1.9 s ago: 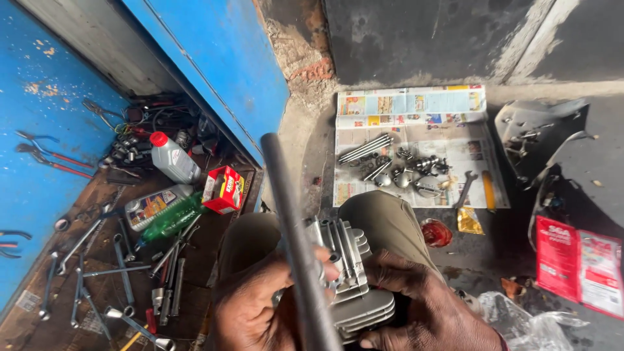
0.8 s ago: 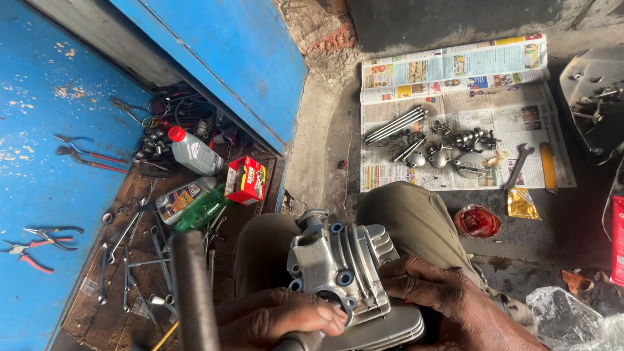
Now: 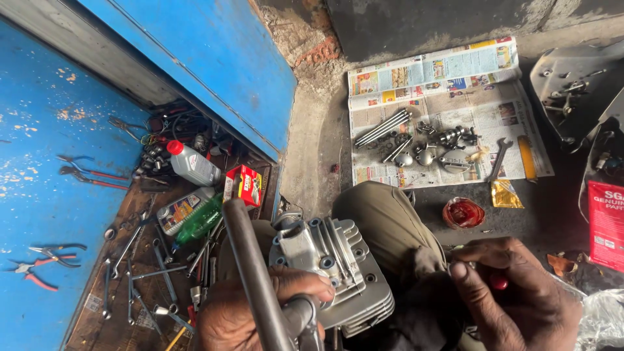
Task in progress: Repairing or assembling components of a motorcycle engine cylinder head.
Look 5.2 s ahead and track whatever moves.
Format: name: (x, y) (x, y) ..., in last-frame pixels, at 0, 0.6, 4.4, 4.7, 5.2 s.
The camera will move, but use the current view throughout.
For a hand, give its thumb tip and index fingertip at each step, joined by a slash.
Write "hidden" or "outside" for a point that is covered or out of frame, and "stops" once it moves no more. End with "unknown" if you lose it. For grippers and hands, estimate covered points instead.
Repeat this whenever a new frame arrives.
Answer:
finned aluminium cylinder head: (329, 270) (329, 272) (317, 237) stops
T-handle valve spring compressor: (265, 307) (124, 307) (256, 310) stops
red-handled screwdriver: (495, 279) hidden (517, 175) (485, 222) (409, 334)
left hand: (313, 315)/(312, 301) (278, 332)/(283, 292) (334, 276)/(384, 256) (323, 249)/(397, 226) (313, 251)/(387, 231)
right hand: (455, 269)/(457, 262) (446, 335)/(442, 322) (491, 195)/(478, 188) (443, 336)/(416, 322) (382, 333)/(366, 312)

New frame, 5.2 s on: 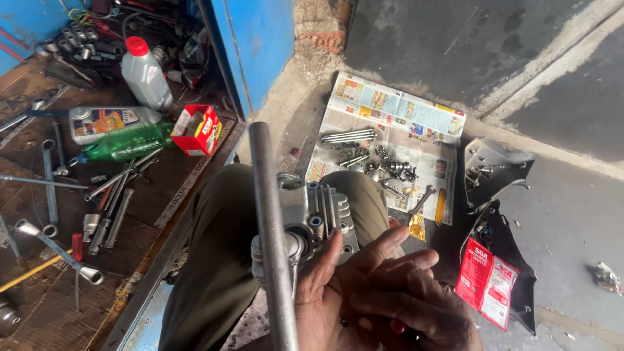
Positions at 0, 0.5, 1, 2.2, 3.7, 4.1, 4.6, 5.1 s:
red-handled screwdriver: (396, 327) outside hidden (404, 214) (473, 259) (444, 276) (407, 299) (418, 296)
small metal valve keeper: hidden (355, 319) (329, 294) (329, 262) hidden (316, 271) (319, 283) (353, 279)
small metal valve keeper: hidden (346, 334) hidden hidden hidden (308, 287) (311, 296) (313, 298)
left hand: (331, 231)/(410, 235) (339, 252)/(407, 247) (291, 228)/(365, 226) (310, 217)/(357, 221) (312, 229)/(367, 217) (297, 214)/(359, 198) (302, 223)/(366, 202) (307, 226)/(370, 211)
right hand: (365, 321)/(362, 300) (493, 302)/(505, 291) (437, 242)/(440, 241) (402, 223)/(396, 221) (492, 264)/(479, 264) (468, 306)/(461, 302) (419, 306)/(420, 298) (434, 307)/(428, 293)

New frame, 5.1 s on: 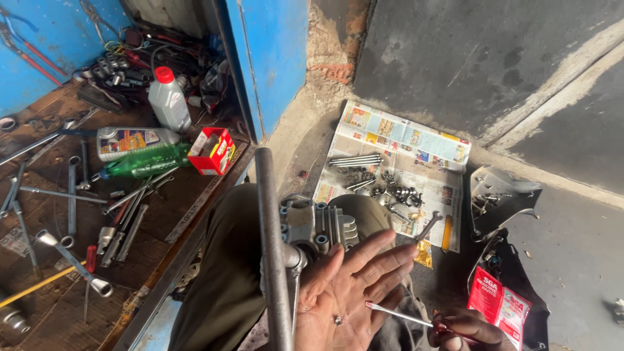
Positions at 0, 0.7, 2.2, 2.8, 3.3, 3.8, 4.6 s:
red-handled screwdriver: (434, 326) (450, 325) (409, 347) (395, 340) (457, 346) outside (368, 346)
small metal valve keeper: (369, 304) (386, 299) (382, 281) (383, 283) (378, 277) stops
small metal valve keeper: (338, 320) hidden hidden (349, 320) (351, 314) (354, 312) hidden
left hand: (335, 250)/(392, 238) (381, 296)/(391, 298) (371, 279)/(379, 279) (372, 280)/(380, 282) (368, 274)/(376, 277) (374, 275)/(380, 278) (372, 273)/(384, 271)
right hand: (450, 338)/(445, 323) (473, 336)/(471, 323) outside/(420, 344) (414, 347)/(412, 339) unknown

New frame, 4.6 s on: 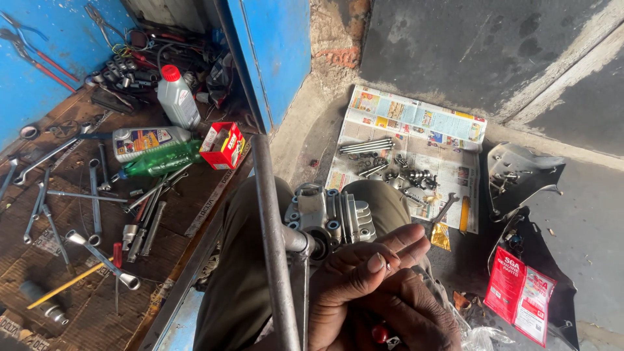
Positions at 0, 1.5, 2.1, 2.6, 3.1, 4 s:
red-handled screwdriver: (380, 333) (493, 349) (422, 327) (419, 333) (455, 327) (477, 335)
small metal valve keeper: hidden (358, 302) (361, 301) (349, 316) (366, 309) (392, 296)
left hand: (379, 261)/(392, 259) (378, 262)/(385, 263) (379, 264)/(387, 265) (379, 265)/(387, 266) (386, 275)/(398, 271) (388, 290)/(401, 283)
right hand: (385, 297)/(376, 276) (525, 339)/(529, 339) (437, 339)/(430, 325) (432, 344)/(427, 331) (477, 328)/(470, 325) (498, 341)/(499, 336)

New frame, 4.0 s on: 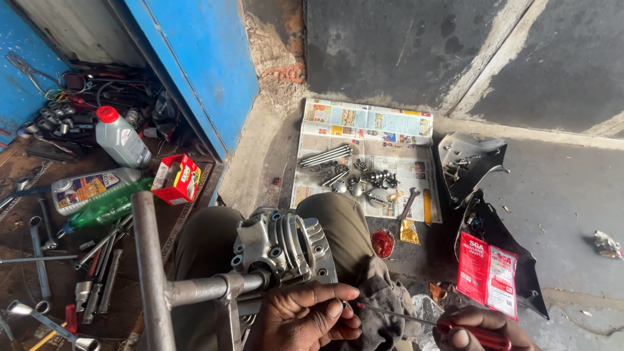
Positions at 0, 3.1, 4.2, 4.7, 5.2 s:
finned aluminium cylinder head: (283, 249) (302, 252) (297, 256) stops
T-handle valve spring compressor: (156, 294) (268, 235) (257, 245) (251, 249) (248, 251)
red-handled screwdriver: (441, 327) (336, 315) (307, 327) hidden hidden
left hand: (338, 305)/(349, 294) (282, 260)/(285, 240) (277, 267)/(280, 248) (266, 267)/(272, 253) (265, 266)/(270, 259)
right hand: (460, 329)/(460, 323) outside/(348, 342) (322, 343)/(313, 326) unknown

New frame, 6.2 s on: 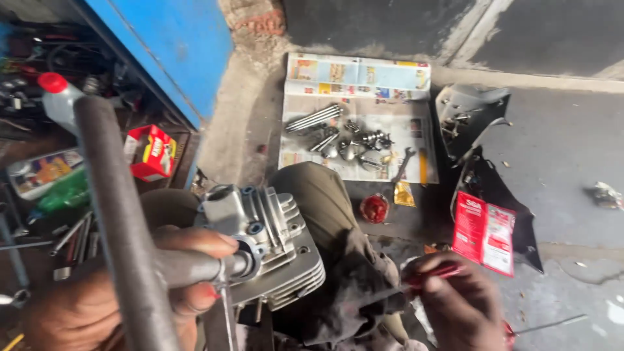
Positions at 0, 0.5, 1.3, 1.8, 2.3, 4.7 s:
finned aluminium cylinder head: (261, 244) (246, 253) (245, 241) (259, 245) (261, 243) (263, 241)
T-handle valve spring compressor: (132, 263) (79, 272) (179, 257) (174, 275) (176, 270) (133, 294)
red-handled screwdriver: (409, 284) (429, 303) (339, 266) (326, 283) (325, 280) hidden
left hand: (210, 286)/(206, 257) (140, 311)/(124, 290) (201, 283)/(207, 260) (230, 303)/(217, 279) (235, 300)/(226, 270) (213, 335)/(209, 301)
right hand: (413, 287)/(408, 273) (447, 307)/(449, 302) (341, 269)/(359, 255) (330, 286)/(346, 272) (326, 280)/(346, 266) unknown

